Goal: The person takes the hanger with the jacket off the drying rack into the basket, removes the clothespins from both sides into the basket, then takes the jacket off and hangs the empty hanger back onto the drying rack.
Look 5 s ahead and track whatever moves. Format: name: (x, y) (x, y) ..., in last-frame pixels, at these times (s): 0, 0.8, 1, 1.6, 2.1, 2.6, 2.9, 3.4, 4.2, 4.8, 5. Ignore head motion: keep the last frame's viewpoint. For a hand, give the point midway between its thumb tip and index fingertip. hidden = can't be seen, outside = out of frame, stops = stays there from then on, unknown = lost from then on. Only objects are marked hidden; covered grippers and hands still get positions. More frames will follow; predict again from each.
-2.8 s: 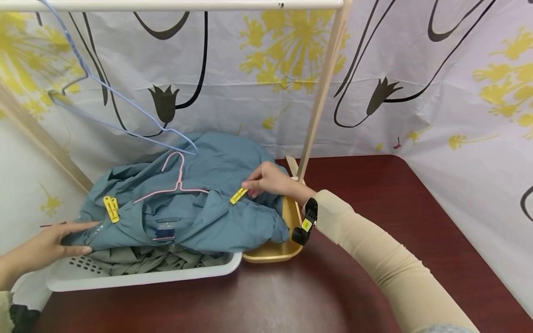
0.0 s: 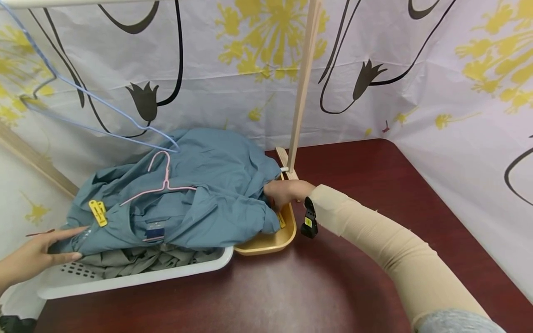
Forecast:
left hand: (94, 238) (94, 237) (94, 237) (94, 237) (94, 237) (92, 239) (93, 239) (92, 240) (87, 250) stops
right hand: (278, 212) (277, 216) (277, 216) (273, 195) (240, 188) (194, 196) (169, 202) (132, 207) (113, 206) (104, 212) (100, 211)

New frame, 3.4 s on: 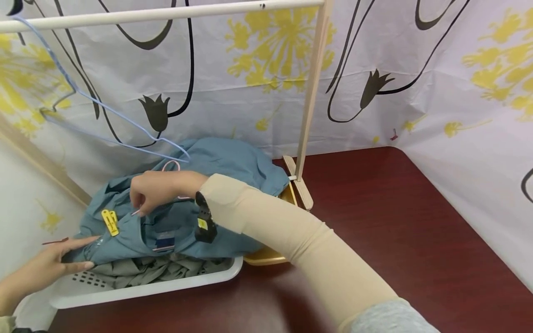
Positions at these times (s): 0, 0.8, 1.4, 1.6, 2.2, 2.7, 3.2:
yellow clothespin: (110, 222) (110, 222) (111, 224) (111, 226) (112, 225) (107, 212) (124, 199)
left hand: (105, 248) (100, 257) stops
right hand: (144, 215) (126, 214) (117, 220) (114, 219) (111, 218) (107, 210) (120, 197)

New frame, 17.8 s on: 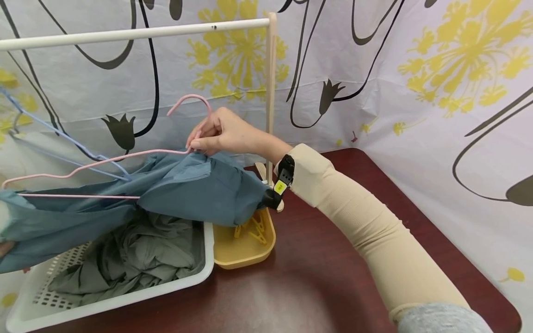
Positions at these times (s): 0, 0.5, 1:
pink hanger: (137, 168) (116, 142) hidden
right hand: (196, 147) (176, 125) unknown

